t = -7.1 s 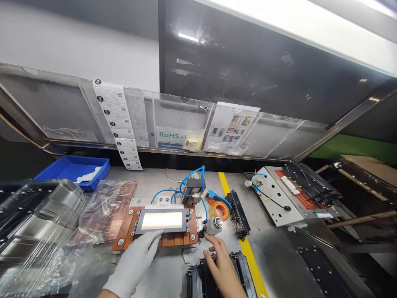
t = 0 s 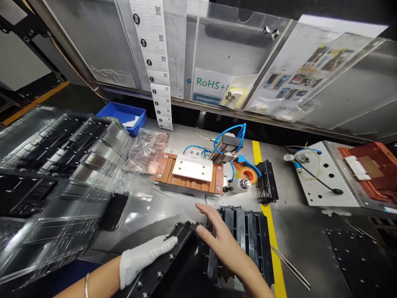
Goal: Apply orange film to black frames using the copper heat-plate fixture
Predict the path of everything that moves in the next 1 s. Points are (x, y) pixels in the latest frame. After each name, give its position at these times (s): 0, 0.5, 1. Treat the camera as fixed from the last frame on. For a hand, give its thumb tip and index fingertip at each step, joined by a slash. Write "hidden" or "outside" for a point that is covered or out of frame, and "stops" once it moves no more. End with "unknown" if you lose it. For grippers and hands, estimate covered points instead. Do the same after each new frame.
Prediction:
black rectangular frame: (163, 263) (164, 250) (166, 240)
left hand: (177, 241)/(184, 242) (167, 236)/(173, 230) unknown
right hand: (198, 229)/(194, 209) (198, 228)/(192, 223) (180, 220)/(178, 217)

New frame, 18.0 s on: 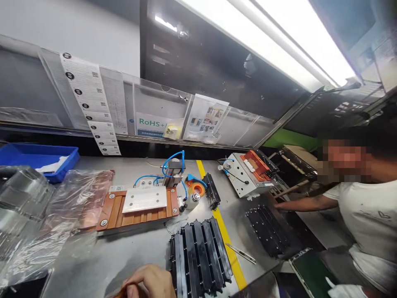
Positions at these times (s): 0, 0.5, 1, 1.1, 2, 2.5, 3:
orange film strip: hidden (157, 251) (176, 217) (157, 244) (147, 205) (146, 201) (145, 202)
large orange film sheet: (124, 292) (107, 293) (94, 294) (92, 294) hidden hidden hidden
right hand: (125, 294)/(118, 291) (166, 238)/(162, 237) (183, 213)/(183, 212) (157, 227)/(162, 228) (165, 194)/(170, 205) (163, 191)/(168, 199) (171, 193)/(176, 198)

